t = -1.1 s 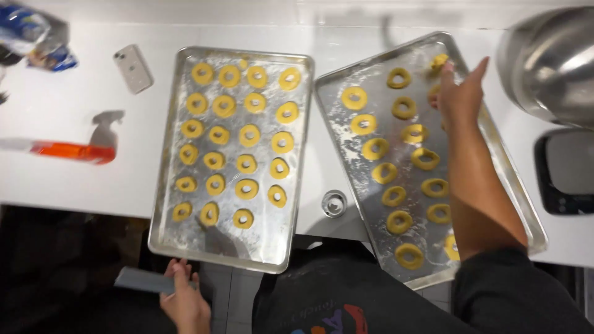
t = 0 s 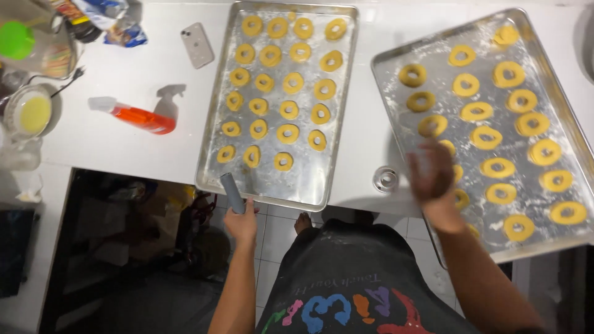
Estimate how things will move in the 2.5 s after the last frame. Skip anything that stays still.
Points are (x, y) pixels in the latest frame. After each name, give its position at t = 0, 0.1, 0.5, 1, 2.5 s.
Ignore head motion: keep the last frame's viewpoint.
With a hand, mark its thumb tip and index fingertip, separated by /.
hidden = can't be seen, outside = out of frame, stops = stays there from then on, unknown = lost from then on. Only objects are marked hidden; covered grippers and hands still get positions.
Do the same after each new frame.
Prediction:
metal baking tray with three columns of dough rings: (486, 137) (486, 137) (483, 142) (429, 126) (395, 126)
gray plastic tube: (233, 194) (252, 203) (410, 200) (251, 219) (157, 156)
round metal donut cutter: (386, 179) (386, 179) (390, 176) (250, 198) (153, 155)
left hand: (251, 201)/(249, 208) (260, 201)/(260, 215) (388, 199)/(392, 182) (254, 217)/(246, 205) (164, 161)/(144, 165)
right hand: (411, 153)/(420, 154) (546, 195)/(579, 198) (532, 245)/(533, 255) (404, 217)/(406, 224) (306, 227)/(305, 233)

